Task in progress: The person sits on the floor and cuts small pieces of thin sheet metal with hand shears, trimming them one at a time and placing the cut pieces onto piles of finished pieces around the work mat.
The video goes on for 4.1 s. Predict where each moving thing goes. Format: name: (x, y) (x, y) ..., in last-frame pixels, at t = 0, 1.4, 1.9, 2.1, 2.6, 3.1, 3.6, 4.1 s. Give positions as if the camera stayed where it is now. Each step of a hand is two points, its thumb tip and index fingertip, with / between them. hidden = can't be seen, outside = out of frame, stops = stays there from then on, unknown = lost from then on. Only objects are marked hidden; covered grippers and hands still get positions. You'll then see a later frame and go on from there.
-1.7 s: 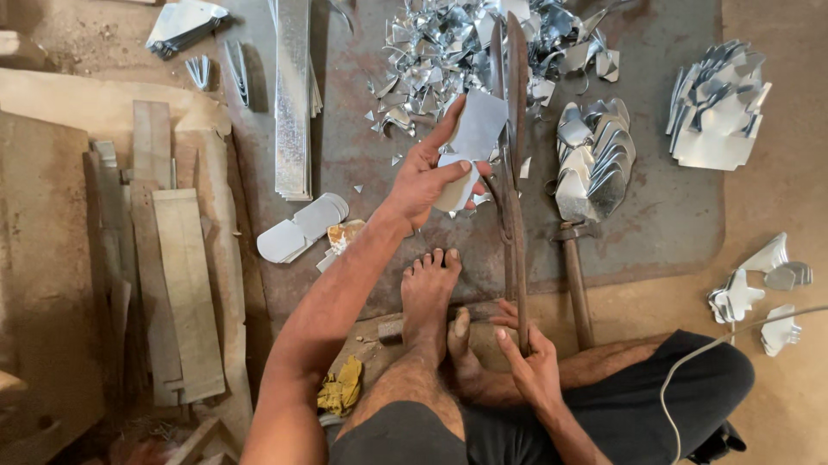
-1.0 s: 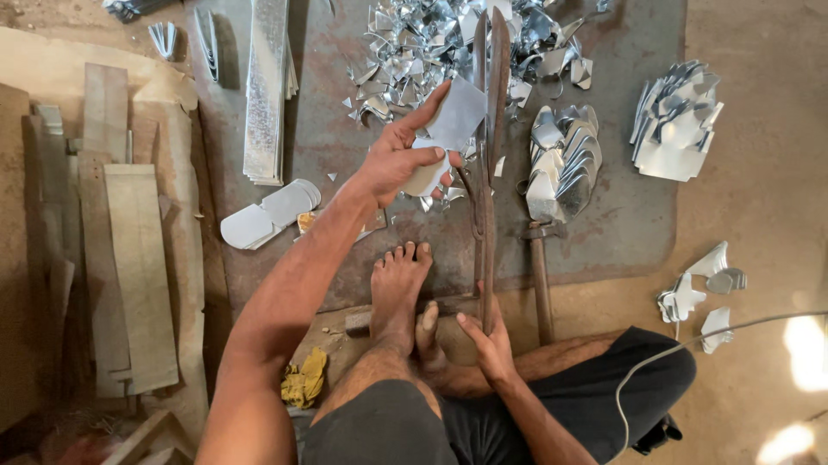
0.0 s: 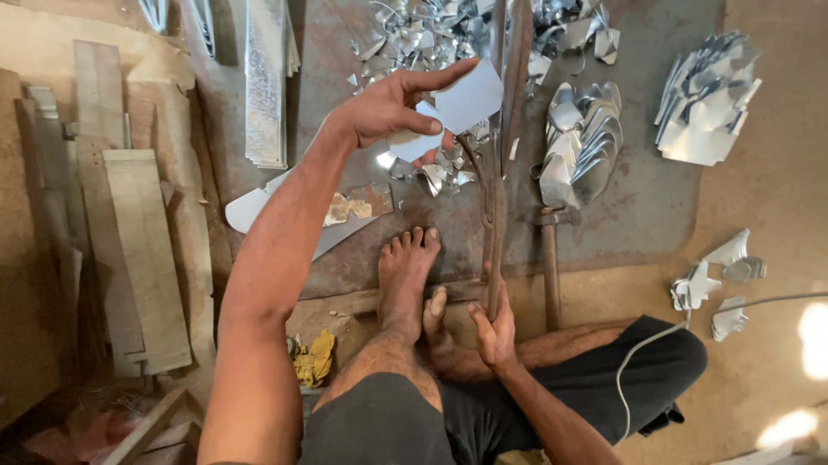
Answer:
shiny sheet metal piece with rounded ends: (445, 112) (447, 101) (447, 92) (446, 98) (444, 93) (449, 91) (454, 90) (461, 86)
left hand: (437, 135)/(469, 62) (433, 94)/(432, 92) (436, 82)/(432, 78) (434, 88)/(430, 84) (436, 72)/(434, 70) (437, 75)/(439, 69) (446, 68)/(447, 62) (453, 54)/(447, 49)
right hand: (474, 310)/(490, 268) (474, 304)/(492, 269) (472, 305)/(492, 267) (471, 309)/(489, 273) (470, 306)/(491, 270) (470, 308)/(495, 272) (470, 307)/(497, 272) (472, 280)/(512, 249)

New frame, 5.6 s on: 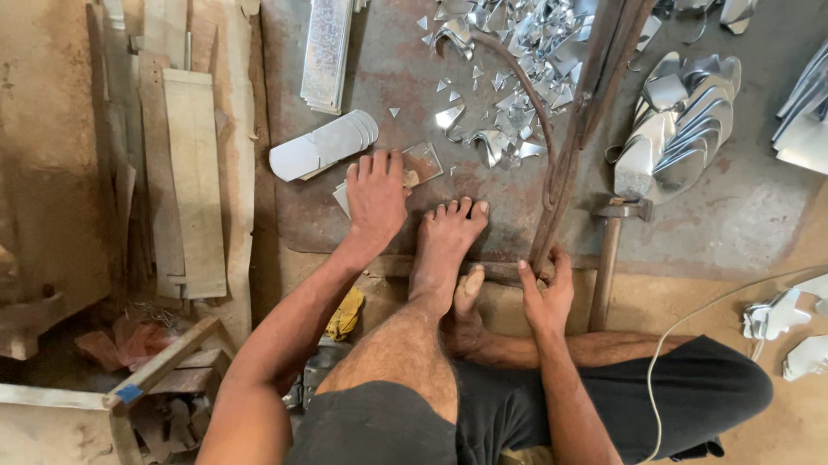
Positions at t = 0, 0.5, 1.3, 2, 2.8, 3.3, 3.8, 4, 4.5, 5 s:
rusty metal strip with yellowish paper patch: (408, 176) (406, 177) (509, 204) (524, 240) (535, 253) (533, 255) (527, 253) (522, 249) (535, 246) (586, 212)
left hand: (407, 192)/(396, 152) (402, 187)/(395, 156) (495, 244)/(518, 170) (506, 289)/(531, 200) (512, 299)/(536, 204) (506, 293)/(530, 205) (512, 297)/(536, 207) (509, 289)/(533, 199) (520, 291)/(548, 193) (524, 245)/(585, 149)
right hand: (523, 262)/(551, 242) (521, 261)/(547, 243) (460, 263)/(526, 172) (491, 325)/(576, 204) (521, 265)/(560, 180) (521, 262)/(553, 180) (508, 260)/(541, 180) (510, 307)/(594, 178) (486, 302)/(545, 225) (550, 211)/(551, 200)

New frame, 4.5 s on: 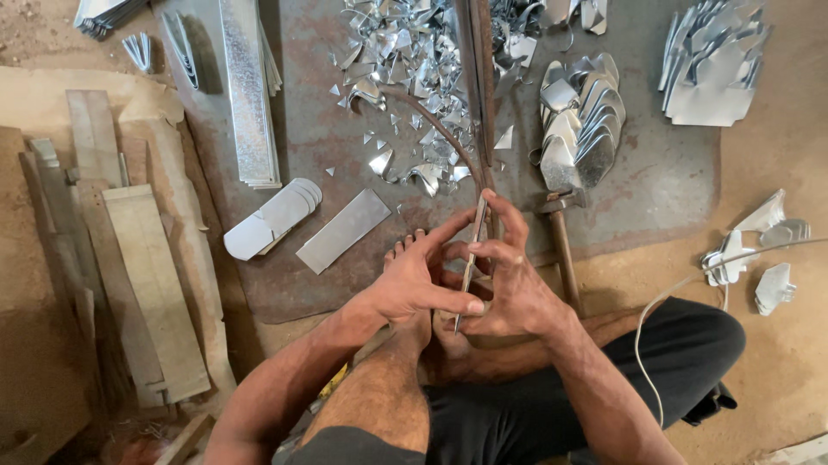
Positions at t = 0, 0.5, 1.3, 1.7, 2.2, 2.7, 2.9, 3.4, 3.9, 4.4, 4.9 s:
long rusty metal shears: (484, 149) (484, 149) (484, 149) (484, 149) (484, 149) (484, 149) (484, 149) (484, 149) (472, 161) (479, 155) (490, 170)
rusty metal strip with yellowish paper patch: (471, 261) (499, 220) (478, 244) (455, 249) (439, 240) (437, 241) (435, 239) (437, 240) (338, 62) (437, 3) (481, 52)
left hand: (474, 304)/(477, 209) (470, 260)/(490, 165) (447, 230)/(481, 197) (426, 245)/(449, 203) (419, 261)/(424, 196) (422, 259)/(423, 195) (417, 257)/(419, 194) (415, 255)/(420, 194) (341, 110)/(335, 10) (425, 32)/outside (464, 78)/outside
right hand: (452, 322)/(475, 239) (486, 223)/(484, 213) (485, 231)/(481, 223) (466, 246)/(458, 233) (458, 249)/(456, 253) (452, 247)/(448, 235) (451, 244)/(446, 232) (452, 243)/(448, 235) (463, 263)/(505, 224) (472, 308)/(481, 301) (477, 314)/(483, 297)

